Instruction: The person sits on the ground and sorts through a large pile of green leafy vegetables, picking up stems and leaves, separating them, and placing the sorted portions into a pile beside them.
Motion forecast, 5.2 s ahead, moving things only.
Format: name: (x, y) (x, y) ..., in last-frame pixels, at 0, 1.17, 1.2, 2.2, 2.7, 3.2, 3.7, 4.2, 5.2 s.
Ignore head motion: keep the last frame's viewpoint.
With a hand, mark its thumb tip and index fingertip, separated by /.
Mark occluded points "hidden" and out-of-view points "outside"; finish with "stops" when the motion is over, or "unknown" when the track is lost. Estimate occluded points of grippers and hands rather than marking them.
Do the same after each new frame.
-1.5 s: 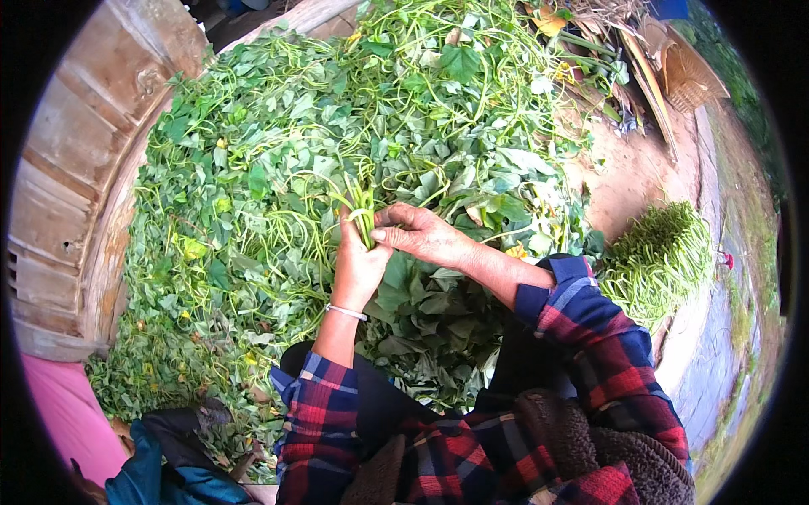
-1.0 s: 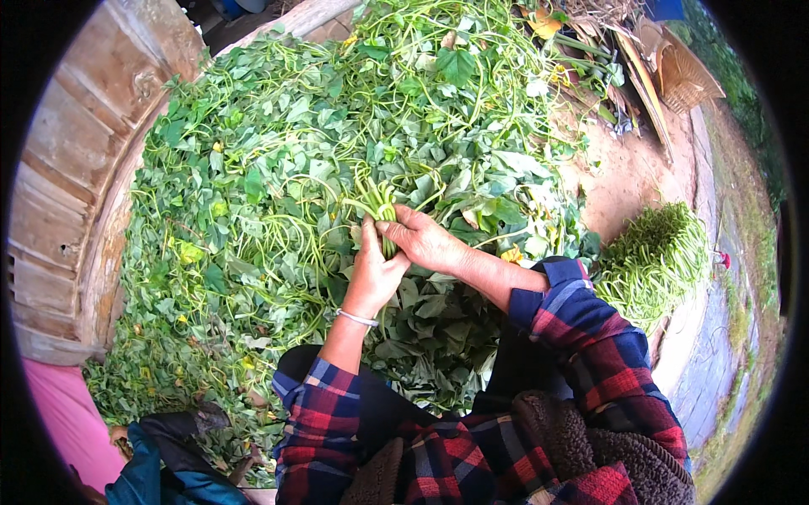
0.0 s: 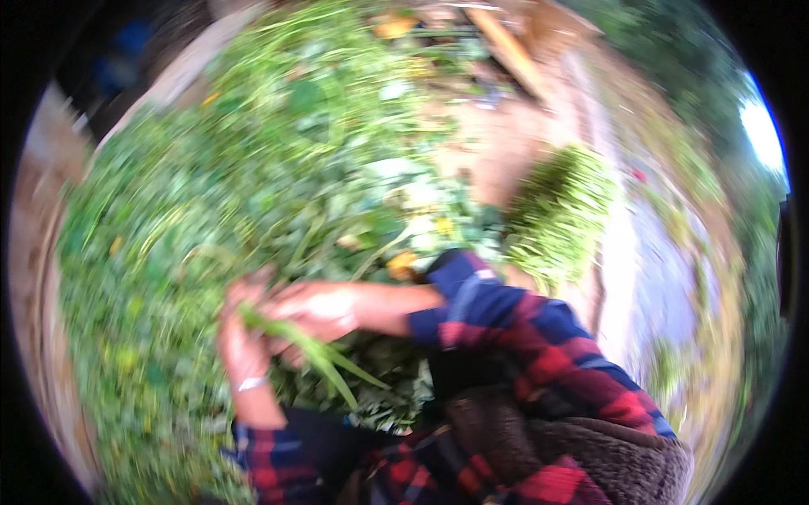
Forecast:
bundle of trimmed green stems: (303, 341) (613, 158) (610, 158) hidden hidden hidden hidden hidden hidden
long green vine: hidden hidden hidden hidden hidden hidden (244, 375) (157, 402) (311, 199)
left hand: (228, 292)/(252, 274) (260, 301)/(262, 296) (261, 303)/(262, 299) (272, 309)/(270, 303) (206, 403)/(206, 396) (257, 372)/(248, 370) (245, 383)/(243, 387) (118, 420)/(121, 418) (215, 299)/(219, 295)
right hand: (266, 307)/(255, 327) (605, 161)/(608, 156) (602, 162)/(605, 156) (594, 179)/(600, 163) (477, 179)/(471, 173) (342, 332)/(334, 326) (350, 312)/(349, 307) (341, 306)/(335, 302) (303, 192)/(303, 214)

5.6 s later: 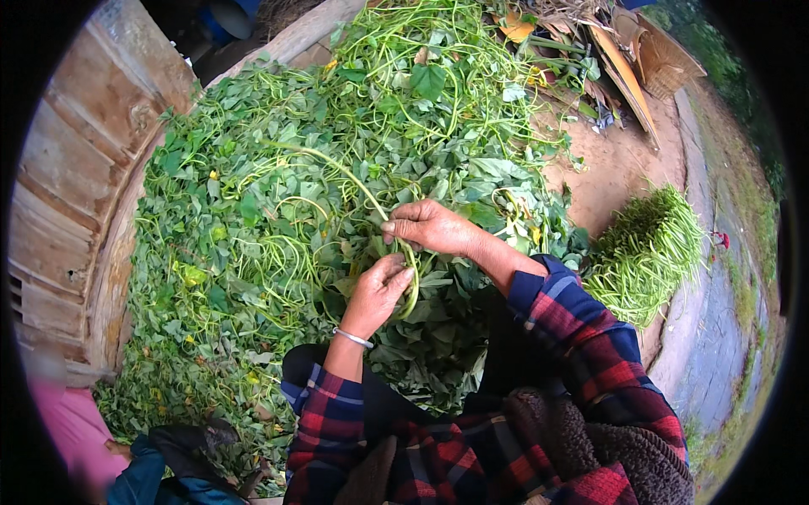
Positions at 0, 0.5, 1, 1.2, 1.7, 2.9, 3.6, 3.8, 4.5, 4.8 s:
long green vine: (386, 221) (351, 248) (365, 249) (382, 266) (299, 299) (360, 271) (368, 281) (358, 286) (351, 275) (358, 267)
bunch of green stalks with leaves: hidden hidden hidden (418, 292) (463, 219) (384, 294) (400, 269) (413, 236) (386, 291) (388, 288)
left hand: (407, 269)/(408, 260) (377, 255)/(388, 263) (380, 261)/(387, 269) (383, 267)/(390, 279) (274, 251)/(288, 256) (342, 250)/(353, 256) (358, 265)/(360, 276) (344, 265)/(350, 272) (338, 255)/(346, 259) (353, 258)/(354, 264)
right hand: (385, 227)/(387, 240) (385, 263)/(386, 256) (395, 261)/(390, 251) (408, 232)/(404, 223) (453, 161)/(451, 160) (374, 277)/(369, 264) (391, 246)/(390, 241) (410, 191)/(415, 189) (377, 281)/(369, 269) (376, 269)/(371, 256)

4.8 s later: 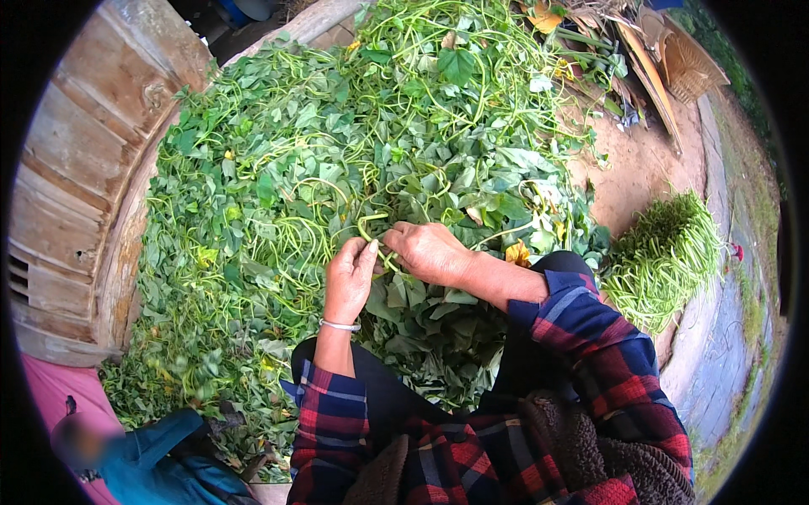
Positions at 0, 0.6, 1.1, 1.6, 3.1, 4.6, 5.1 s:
long green vine: (380, 255) (382, 277) (378, 288) (328, 236) (388, 271) (362, 236) (354, 235)
bunch of green stalks with leaves: (411, 278) (414, 271) (433, 230) (430, 223) (432, 231) (404, 257) (420, 284)
left hand: (376, 245)/(376, 251) (375, 250)/(374, 262) (365, 251)/(369, 261) (280, 241)/(290, 239) (380, 253)/(384, 261) (338, 237)/(351, 234) (371, 241)/(370, 236)
right hand: (400, 258)/(394, 244) (398, 250)/(397, 242) (425, 201)/(421, 193) (413, 219)/(415, 210) (414, 196)/(413, 188) (384, 244)/(389, 226) (389, 241)/(388, 247)

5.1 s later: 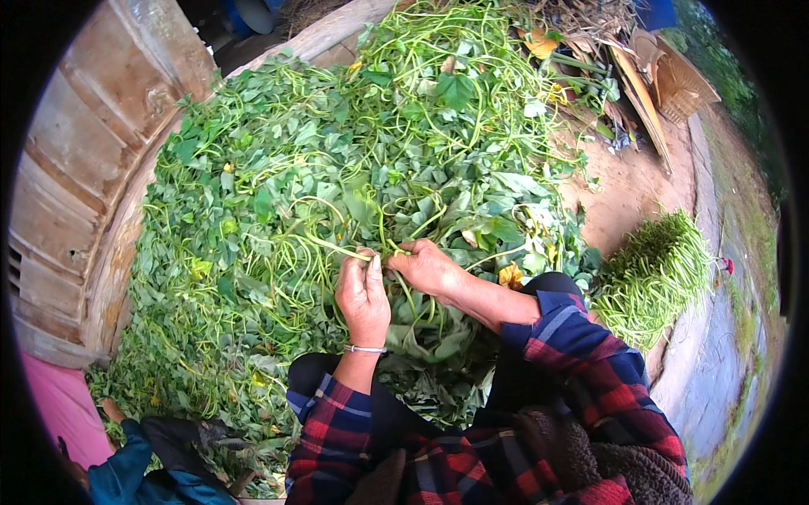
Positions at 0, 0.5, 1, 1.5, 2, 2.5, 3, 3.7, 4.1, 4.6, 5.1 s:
long green vine: (354, 254) (268, 273) hidden hidden hidden hidden hidden hidden hidden hidden hidden
bunch of green stalks with leaves: (417, 303) (450, 295) (422, 305) (439, 292) (484, 260) (442, 262) (444, 262) (454, 245) (465, 246) (469, 250) (474, 242)
left hand: (371, 260)/(370, 255) (216, 301)/(223, 296) (217, 333)/(212, 331) (270, 210)/(267, 207) (286, 354)/(288, 355) (304, 339)/(307, 341) (350, 316)/(339, 317) (265, 277)/(273, 276) (291, 293)/(293, 297) (325, 294)/(324, 291) (408, 252)/(401, 245)
right hand: (388, 261)/(386, 266) (418, 228)/(415, 230) (397, 294)/(395, 283) (410, 264)/(403, 262) (482, 175)/(467, 189) (451, 223)/(452, 232) (444, 244)/(443, 245) (457, 206)/(459, 214) (462, 206)/(464, 212) (456, 216)/(451, 214) (454, 211)/(452, 213)

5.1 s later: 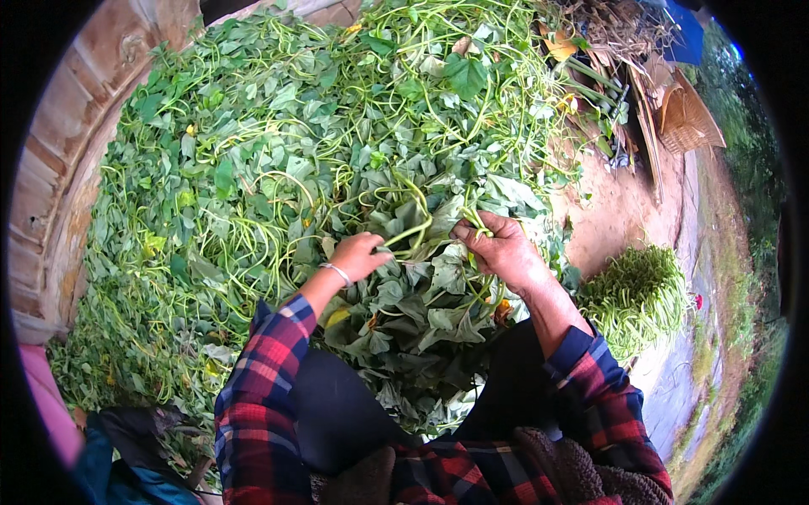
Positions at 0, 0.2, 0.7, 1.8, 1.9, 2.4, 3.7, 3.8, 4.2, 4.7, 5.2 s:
bunch of green stalks with leaves: (474, 271) (475, 272) (458, 275) (432, 298) (430, 301) (429, 291) (495, 241) (472, 243) (421, 287) (482, 219) (429, 282)
green vine with yellow leaves: (407, 232) (370, 204) (393, 194) (400, 230) (396, 230) (361, 238) (238, 220) (245, 221) (375, 229) (363, 231) (293, 225)
left hand: (387, 255)/(380, 244) (346, 233)/(343, 235) (382, 264)/(385, 246) (413, 293)/(393, 255) (411, 293)/(391, 255) (371, 270)/(356, 250) (206, 251)/(218, 245) (215, 251)/(229, 245) (338, 259)/(353, 267) (319, 264)/(336, 274) (275, 251)/(291, 253)
right hand: (457, 232)/(453, 232) (459, 228)/(454, 227) (437, 233)/(425, 224) (404, 269)/(394, 266) (403, 273)/(393, 268) (413, 258)/(415, 240) (494, 195)/(495, 192) (464, 202)/(464, 200) (392, 233)/(372, 221) (481, 164)/(475, 157) (397, 237)/(386, 238)

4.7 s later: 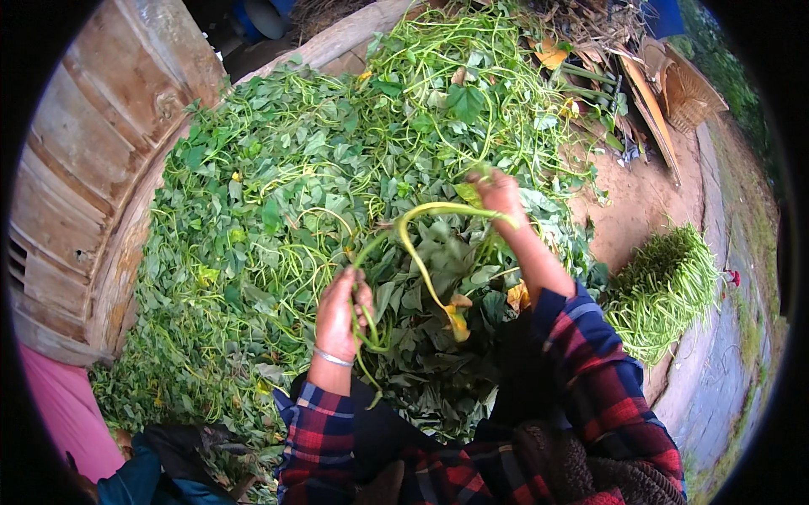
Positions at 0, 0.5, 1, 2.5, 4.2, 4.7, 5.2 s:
bunch of green stalks with leaves: (480, 221) (438, 276) (418, 308) (415, 312) (524, 228) (409, 301) (424, 297)
green vine with yellow leaves: (379, 240) (324, 240) (369, 253) (360, 266) (295, 272) (353, 255) (378, 283)
left hand: (347, 269)/(361, 276) (311, 261)/(324, 263) (361, 263)/(371, 257) (342, 258)/(323, 251) (243, 231)/(254, 219) (340, 238)/(349, 225) (371, 254)/(376, 252)
right hand: (470, 175)/(465, 170) (407, 241)/(399, 244) (377, 287)/(380, 284) (369, 279)/(366, 273) (487, 197)/(481, 190) (381, 279)/(384, 270) (387, 279)/(384, 275)

